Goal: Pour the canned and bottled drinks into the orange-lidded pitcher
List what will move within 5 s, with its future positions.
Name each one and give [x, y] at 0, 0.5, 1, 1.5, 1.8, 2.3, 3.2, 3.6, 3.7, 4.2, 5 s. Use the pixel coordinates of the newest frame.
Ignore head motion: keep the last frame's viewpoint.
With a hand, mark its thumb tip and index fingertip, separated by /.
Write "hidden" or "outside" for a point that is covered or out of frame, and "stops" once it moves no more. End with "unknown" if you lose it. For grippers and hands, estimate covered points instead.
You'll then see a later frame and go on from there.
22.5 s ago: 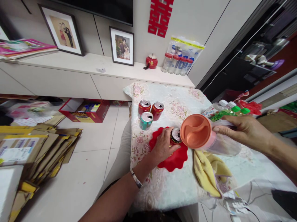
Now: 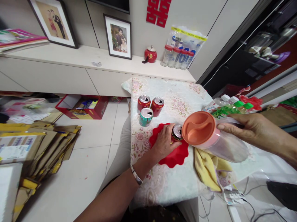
clear pitcher with orange lid: hidden hidden hidden hidden [233, 116] [203, 114] [201, 116] stops
dark drink can: [177, 134] [177, 134] [177, 134] [175, 135] [175, 135] [173, 135] [174, 139] [173, 145] stops
yellow cloth: [209, 168] [209, 168] [209, 168] [209, 168] [209, 168] [209, 168] [213, 163] [213, 167] [214, 167] [221, 170] [218, 168]
left hand: [180, 142]/[176, 125] [179, 142]/[176, 125] [179, 143]/[176, 125] [177, 141]/[174, 124] [177, 141]/[173, 125] [176, 141]/[173, 125] [177, 147]/[174, 129] [178, 155]/[172, 132] [178, 155]/[172, 130] [178, 153]/[175, 134] [178, 153]/[175, 134]

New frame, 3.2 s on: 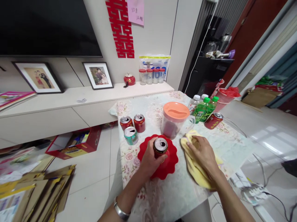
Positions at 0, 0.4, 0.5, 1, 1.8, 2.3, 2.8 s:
dark drink can: [160, 149] [160, 155] stops
yellow cloth: [200, 160] [198, 165] [196, 165] [189, 165] [190, 163] [188, 164] [187, 164]
left hand: [165, 155]/[158, 139] [167, 164]/[157, 142] [167, 163]/[156, 141] [167, 161]/[160, 143] stops
right hand: [189, 142]/[191, 137] [195, 156]/[191, 153] [197, 158]/[193, 156] [170, 156]/[168, 156] [163, 146]/[161, 147] [165, 154]/[165, 154] [165, 160]/[162, 156]

